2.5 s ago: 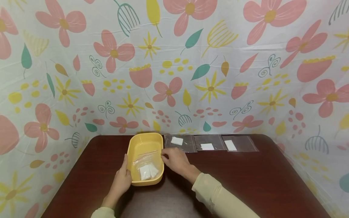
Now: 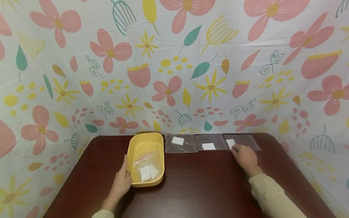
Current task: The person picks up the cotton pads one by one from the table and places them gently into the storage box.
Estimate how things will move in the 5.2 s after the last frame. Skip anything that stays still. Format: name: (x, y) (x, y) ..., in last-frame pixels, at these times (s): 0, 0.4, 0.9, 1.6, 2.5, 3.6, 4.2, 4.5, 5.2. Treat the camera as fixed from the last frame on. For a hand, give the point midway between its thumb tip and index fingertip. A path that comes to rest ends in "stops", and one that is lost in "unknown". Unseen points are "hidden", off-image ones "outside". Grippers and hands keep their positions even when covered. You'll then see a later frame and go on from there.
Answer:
cotton pad in clear zip bag: (240, 142) (241, 142) (240, 142) (240, 142) (237, 140) (234, 134) (230, 135) (223, 136) (199, 138)
right hand: (237, 150) (238, 150) (238, 150) (239, 149) (240, 143) (239, 135) (235, 135) (229, 136) (205, 138)

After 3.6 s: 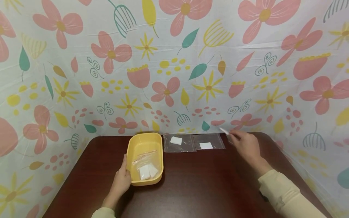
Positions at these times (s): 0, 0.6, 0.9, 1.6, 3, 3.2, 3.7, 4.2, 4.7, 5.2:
cotton pad in clear zip bag: (230, 133) (226, 134) (220, 134) (197, 136) (144, 149) (142, 151) (141, 154) (142, 158) (144, 159) (145, 160)
right hand: (235, 133) (232, 134) (226, 135) (203, 137) (150, 151) (147, 153) (146, 155) (147, 161) (151, 169) (150, 171)

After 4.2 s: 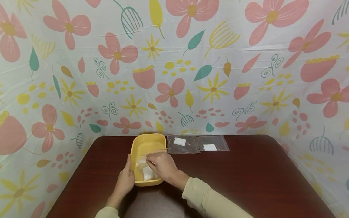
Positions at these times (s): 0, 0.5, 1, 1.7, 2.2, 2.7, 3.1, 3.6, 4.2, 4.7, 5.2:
right hand: (151, 161) (155, 170) (154, 172) (154, 169) (165, 155) (194, 147) (210, 145) (218, 145) (218, 148) stops

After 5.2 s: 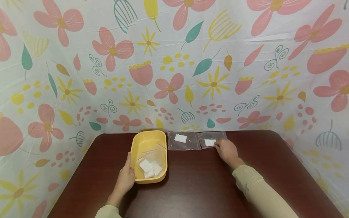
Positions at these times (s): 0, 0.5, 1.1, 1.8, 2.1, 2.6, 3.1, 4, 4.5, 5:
cotton pad in clear zip bag: (211, 139) (211, 140) (212, 138) (213, 135) (211, 135) (194, 137) (172, 141) (151, 150) (149, 155) (149, 160)
right hand: (220, 147) (220, 146) (222, 143) (223, 139) (221, 139) (204, 140) (182, 144) (163, 153) (160, 157) (160, 162)

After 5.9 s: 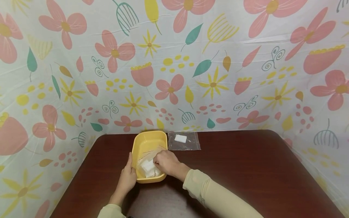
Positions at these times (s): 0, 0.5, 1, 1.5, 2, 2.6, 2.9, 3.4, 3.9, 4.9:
right hand: (165, 165) (164, 165) (163, 157) (177, 148) (191, 145) (195, 145) stops

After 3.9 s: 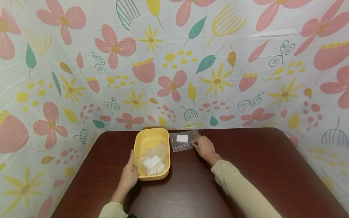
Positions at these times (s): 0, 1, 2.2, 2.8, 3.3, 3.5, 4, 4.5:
cotton pad in clear zip bag: (184, 140) (184, 141) (187, 131) (186, 133) (177, 138) (170, 141) (154, 150) (153, 152)
right hand: (198, 145) (198, 144) (204, 134) (203, 135) (193, 139) (186, 141) (171, 148) (171, 149)

